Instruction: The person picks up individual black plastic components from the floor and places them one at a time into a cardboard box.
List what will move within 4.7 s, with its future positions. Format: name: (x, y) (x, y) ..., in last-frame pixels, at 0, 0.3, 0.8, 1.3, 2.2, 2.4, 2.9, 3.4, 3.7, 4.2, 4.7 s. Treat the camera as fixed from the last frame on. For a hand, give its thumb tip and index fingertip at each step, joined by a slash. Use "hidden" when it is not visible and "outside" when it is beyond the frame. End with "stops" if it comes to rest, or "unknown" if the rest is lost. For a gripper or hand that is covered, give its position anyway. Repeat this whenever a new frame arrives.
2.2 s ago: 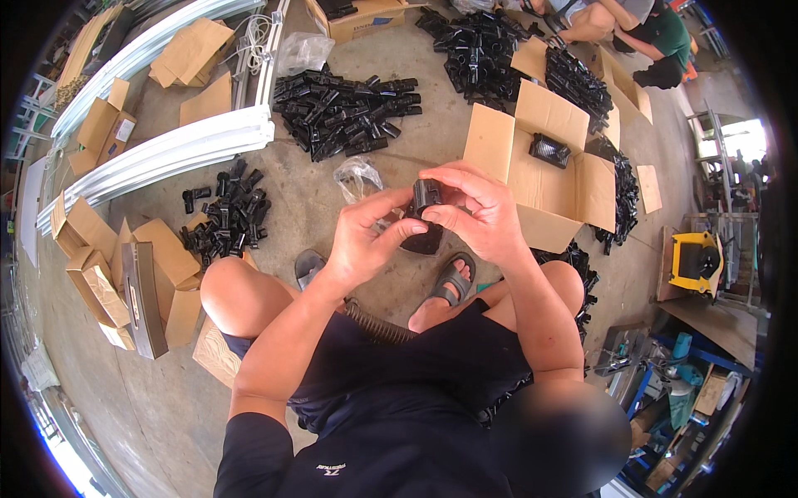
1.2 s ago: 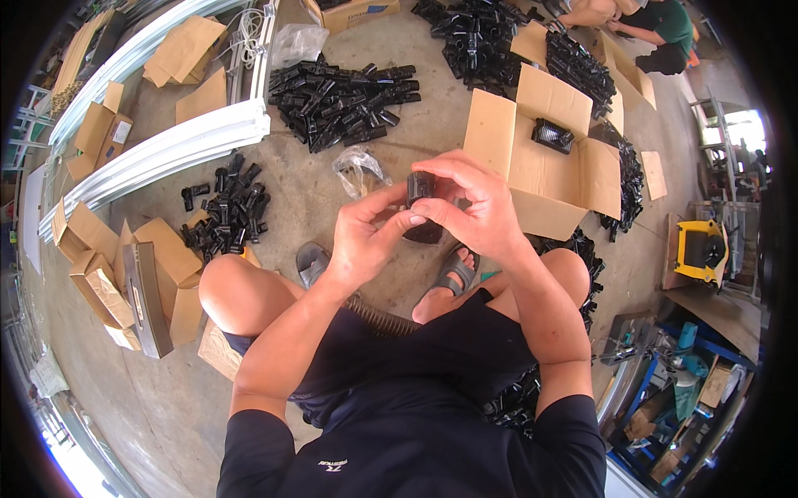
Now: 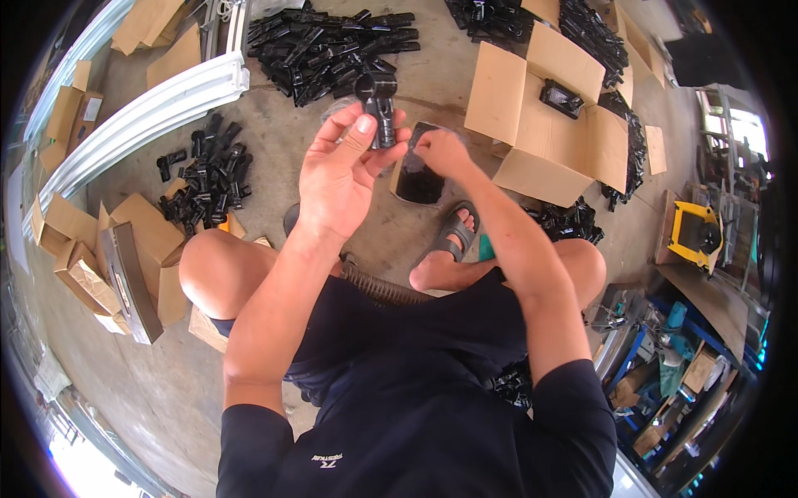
black pipe joint clamp: (379, 108) (384, 109) (411, 113) (414, 125) (413, 119) (414, 119) (414, 121) (418, 124) (421, 124) (412, 123) (411, 135)
left hand: (361, 120)/(371, 108) (375, 133)/(372, 107) (403, 136)/(364, 83) (410, 158)/(376, 99) (408, 155)/(365, 89) (412, 158)/(370, 92) (410, 157)/(358, 90) (414, 160)/(363, 91) (415, 161)/(365, 88) (410, 157)/(357, 85) (392, 159)/(397, 94)
right hand: (418, 150)/(421, 148) (408, 169)/(407, 171) (448, 118)/(446, 117) (427, 133)/(423, 116) (421, 137)/(418, 115) (422, 137)/(418, 116) (424, 145)/(423, 117) (426, 146)/(423, 121) (427, 143)/(425, 122) (427, 132)/(418, 110) (450, 130)/(439, 124)

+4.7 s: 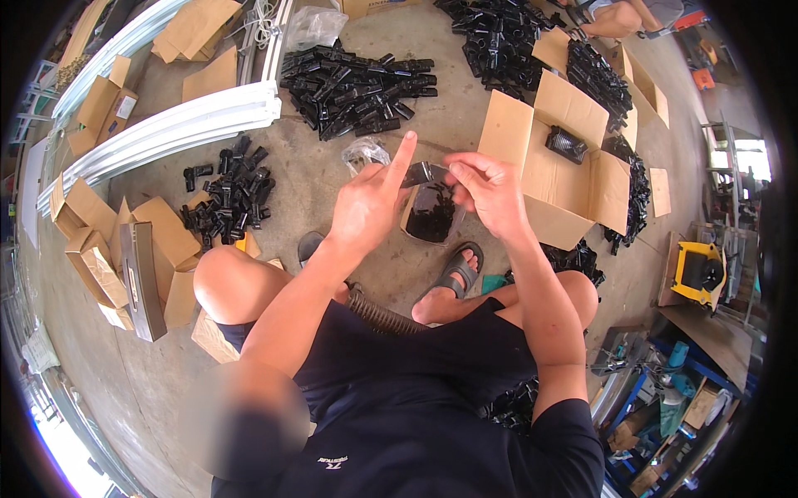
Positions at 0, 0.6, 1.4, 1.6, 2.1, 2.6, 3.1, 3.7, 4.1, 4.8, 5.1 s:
black pipe joint clamp: (421, 173) (413, 187) (402, 174) (399, 171) (372, 142) (364, 146) (378, 143) (391, 146) (411, 155) (412, 146) (403, 149)
left hand: (404, 194)/(411, 136) (407, 197)/(419, 142) (400, 199)/(412, 145) (398, 185)/(387, 153) (360, 150)/(362, 144) (354, 153)/(354, 149) (366, 149)/(367, 146) (377, 148)/(381, 147) (399, 158)/(401, 157) (397, 150)/(403, 153) (389, 156)/(393, 155)
right hand: (456, 171)/(447, 165) (423, 185)/(418, 177) (417, 200)/(409, 186) (446, 154)/(447, 147) (399, 187)/(402, 187) (372, 188)/(373, 187) (383, 179)/(388, 176) (448, 136)/(444, 129) (428, 156)/(423, 144) (433, 151)/(429, 139) (426, 156)/(420, 146)

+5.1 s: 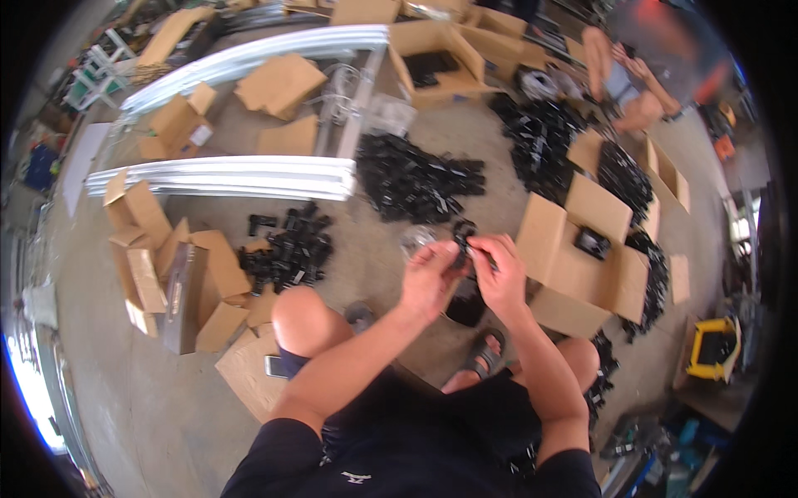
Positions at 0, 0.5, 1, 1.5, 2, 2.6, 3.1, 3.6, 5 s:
black pipe joint clamp: (461, 243) (473, 257) (475, 257) (472, 254) (472, 251) (472, 252) (471, 251) (471, 251) (468, 257)
left hand: (450, 247)/(453, 247) (463, 257)/(464, 251) (463, 259)/(466, 256) stops
right hand: (478, 251)/(475, 243) (482, 255)/(489, 257) (481, 254)/(489, 251) (475, 257)/(487, 258) (478, 256)/(489, 259) (475, 258)/(486, 258) (475, 258)/(484, 258) (474, 259)/(486, 261) (467, 284)/(479, 235)

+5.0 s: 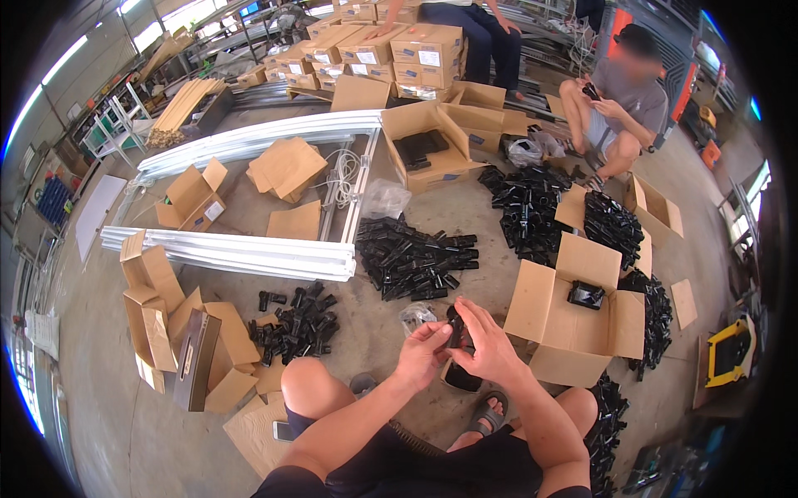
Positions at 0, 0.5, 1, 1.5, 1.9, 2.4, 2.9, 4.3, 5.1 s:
left hand: (445, 329)/(449, 327) (449, 330)/(452, 329) (445, 329)/(449, 328) (444, 331)/(446, 327) (444, 331)/(446, 327) (444, 330)/(446, 327) (449, 334)/(451, 329) (287, 284)/(290, 278) (402, 325)/(401, 319)
right hand: (454, 350)/(460, 306) (455, 350)/(465, 304) (452, 348)/(459, 305) (448, 357)/(458, 306) (446, 358)/(460, 305) (466, 332)/(470, 324) (464, 334)/(472, 326) (582, 302)/(587, 303) (566, 298)/(566, 300)

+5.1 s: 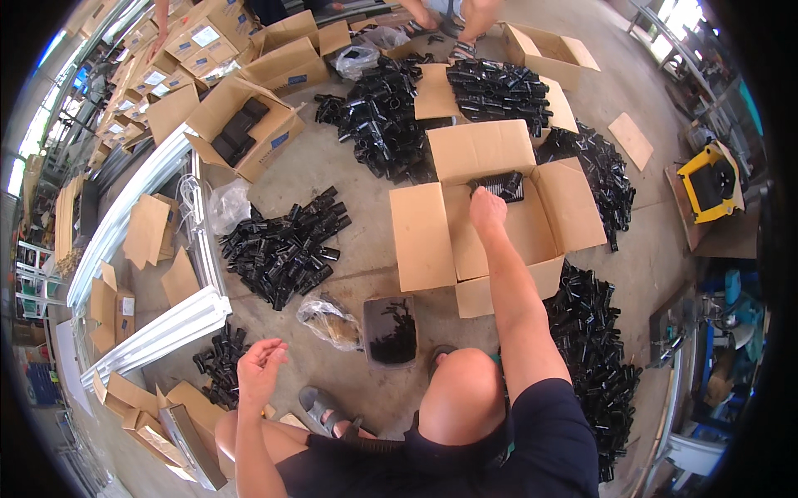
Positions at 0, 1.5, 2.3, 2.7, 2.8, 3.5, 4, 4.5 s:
black pipe joint clamp: (478, 188) (298, 358) (299, 360) (302, 361) (303, 361) (307, 375) (315, 373) (280, 345)
left hand: (280, 352)/(280, 343) (280, 369)/(293, 358) (302, 371)/(299, 345) (313, 377)/(305, 349) (315, 376)/(307, 348) (318, 388)/(310, 360) (323, 388)/(300, 353) (290, 371)/(268, 349)
right hand: (479, 200)/(480, 203) (310, 360)/(303, 337) (311, 373)/(299, 349) (311, 376)/(301, 351) (310, 378)/(301, 355) (311, 388)/(293, 364) (312, 382)/(301, 357) (382, 319)/(387, 314)

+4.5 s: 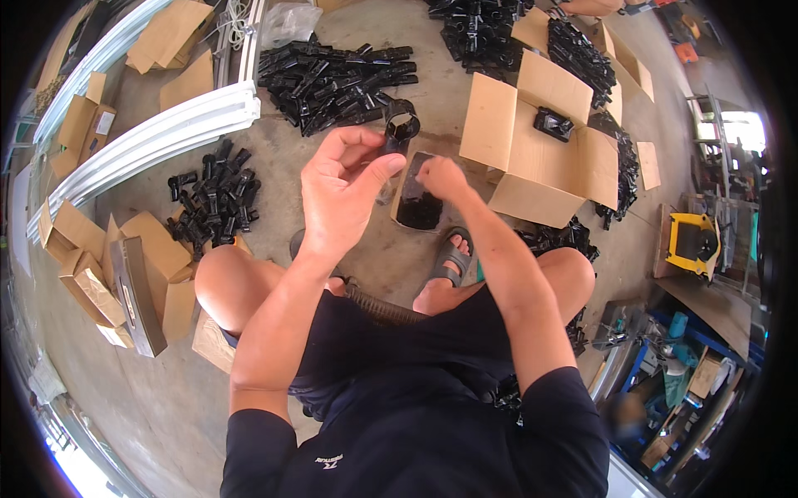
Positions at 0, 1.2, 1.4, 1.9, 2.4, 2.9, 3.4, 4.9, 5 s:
black pipe joint clamp: (398, 129) (396, 167) (394, 171) (392, 160) (325, 97) (332, 108) (332, 104) (402, 125) (402, 124)
left hand: (395, 163)/(371, 132) (383, 181)/(385, 115) (380, 184)/(385, 117) (385, 182)/(381, 130) (314, 122)/(312, 104) (321, 127)/(319, 113) (320, 119)/(324, 109) (389, 138)/(390, 126) (390, 138)/(390, 126)
right hand: (418, 179)/(421, 177) (413, 161)/(407, 155) (404, 171)/(400, 163) (415, 149)/(407, 136) (397, 175)/(397, 172) (377, 181)/(380, 179) (386, 149)/(387, 148) (426, 135)/(423, 124) (426, 135)/(424, 124)

